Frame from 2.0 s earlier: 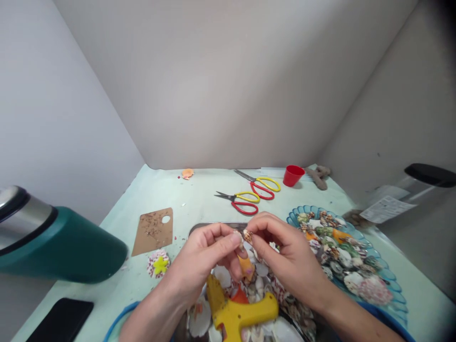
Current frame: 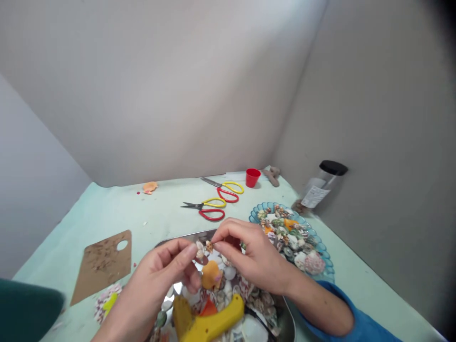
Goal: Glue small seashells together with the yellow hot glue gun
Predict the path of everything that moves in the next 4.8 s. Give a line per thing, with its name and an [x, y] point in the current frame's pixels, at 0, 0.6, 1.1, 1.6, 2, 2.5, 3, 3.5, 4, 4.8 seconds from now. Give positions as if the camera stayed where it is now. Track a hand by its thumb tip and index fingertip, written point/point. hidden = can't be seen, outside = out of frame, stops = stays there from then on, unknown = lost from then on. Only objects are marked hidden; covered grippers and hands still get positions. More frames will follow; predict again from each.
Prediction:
yellow hot glue gun: [202, 325] [202, 325] [202, 325] [202, 325] [202, 325] [202, 325] [202, 325] [201, 331] [255, 248] [228, 322]
hair clip decorated with small shells: [204, 248] [312, 237] [295, 229] hidden hidden hidden hidden hidden hidden hidden
plain metal hair clip: hidden hidden hidden hidden hidden hidden [197, 274] [171, 244] [161, 240] [159, 246]
right hand: [218, 243]/[216, 250] [319, 234]/[313, 237] [301, 228]/[300, 222] [293, 228]/[287, 230] [226, 247]/[226, 243] [208, 253]/[208, 246] [199, 266]/[204, 278] [229, 326]/[217, 320] [260, 275]/[255, 266] outside

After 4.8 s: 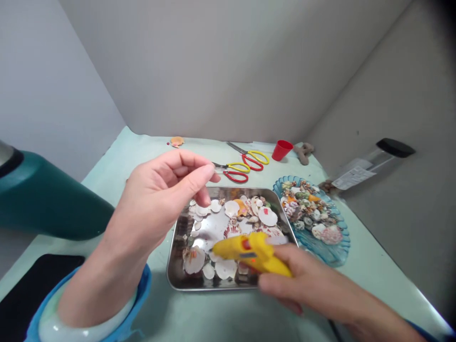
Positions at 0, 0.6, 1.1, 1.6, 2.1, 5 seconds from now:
yellow hot glue gun: [253, 252] [277, 239] [255, 215] [257, 206] [236, 204] [301, 224]
plain metal hair clip: [217, 168] [218, 171] [220, 165] [215, 164] [206, 164] [212, 179]
left hand: [213, 168]/[213, 173] [215, 170]/[215, 173] [209, 166]/[215, 166] [208, 163]/[208, 167] [201, 157]/[207, 158] [209, 180]/[209, 172]
right hand: [255, 276]/[256, 278] [275, 254]/[283, 265] [245, 233]/[258, 244] [246, 219]/[255, 229] [228, 217]/[236, 226] [299, 236]/[317, 248]

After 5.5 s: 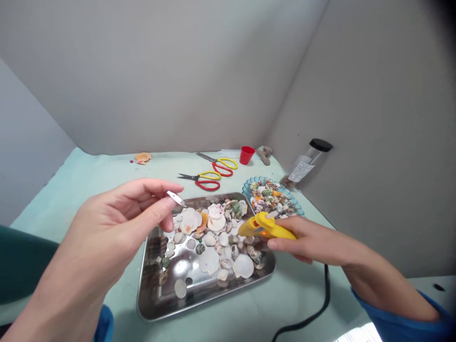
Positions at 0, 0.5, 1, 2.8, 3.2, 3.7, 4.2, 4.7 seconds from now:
yellow hot glue gun: [264, 227] [257, 234] [256, 209] [219, 218] [220, 217] [232, 203] [236, 202] [228, 206]
plain metal hair clip: [176, 199] [189, 206] [193, 206] hidden [183, 257] [204, 235] [194, 236] [205, 232]
left hand: [173, 199]/[174, 191] [186, 206]/[188, 201] [192, 208]/[196, 204] [195, 275]/[198, 285] [185, 257]/[192, 258] [209, 235]/[207, 229] [191, 238]/[197, 236] [201, 235]/[208, 233]
right hand: [267, 239]/[280, 245] [260, 253]/[269, 255] [248, 229]/[252, 235] [206, 232]/[206, 233] [206, 231]/[204, 236] [214, 223]/[214, 219] [219, 219]/[219, 213] [213, 224]/[213, 222]

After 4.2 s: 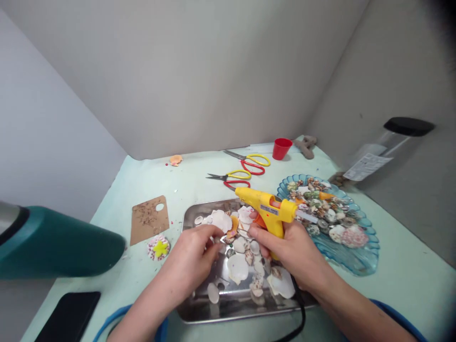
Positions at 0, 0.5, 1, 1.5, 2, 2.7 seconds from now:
yellow hot glue gun: [271, 209] [261, 213] [266, 210] [270, 208] [284, 217] [282, 228]
plain metal hair clip: [223, 242] [235, 241] [241, 239] [243, 237] [219, 222] [221, 206]
left hand: [221, 245]/[227, 242] [231, 244]/[238, 243] [241, 241]/[239, 239] [247, 241]/[241, 239] [221, 226]/[219, 227] [221, 211]/[221, 214]
right hand: [250, 228]/[250, 220] [244, 233]/[243, 229] [244, 232]/[244, 227] [246, 229]/[247, 227] [261, 232]/[257, 229] [261, 238]/[262, 242]

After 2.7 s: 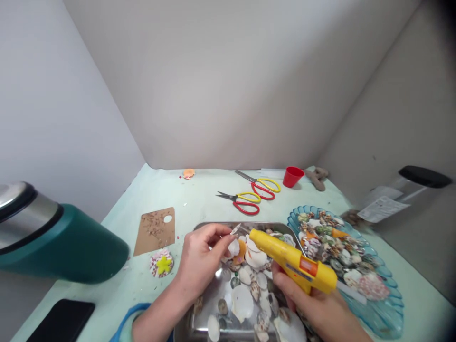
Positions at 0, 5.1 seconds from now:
yellow hot glue gun: [296, 263] [285, 268]
right hand: [274, 271]/[273, 276] [270, 276]/[262, 277]

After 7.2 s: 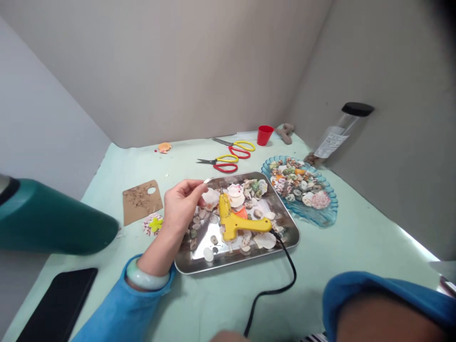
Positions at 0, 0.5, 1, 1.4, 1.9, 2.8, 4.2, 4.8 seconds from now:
plain metal hair clip: [207, 181] [207, 181] [209, 181] [219, 185] [221, 185] [223, 192] [227, 192] [227, 187]
small green patterned seashell: hidden hidden hidden [240, 175] [232, 183] [228, 190] stops
left hand: [207, 184]/[205, 185] [208, 184]/[206, 185] [209, 184]/[208, 187] [215, 188]/[217, 189] [216, 191]/[219, 192] [219, 195]/[226, 194] [221, 200]/[230, 194] [223, 197]/[227, 184]

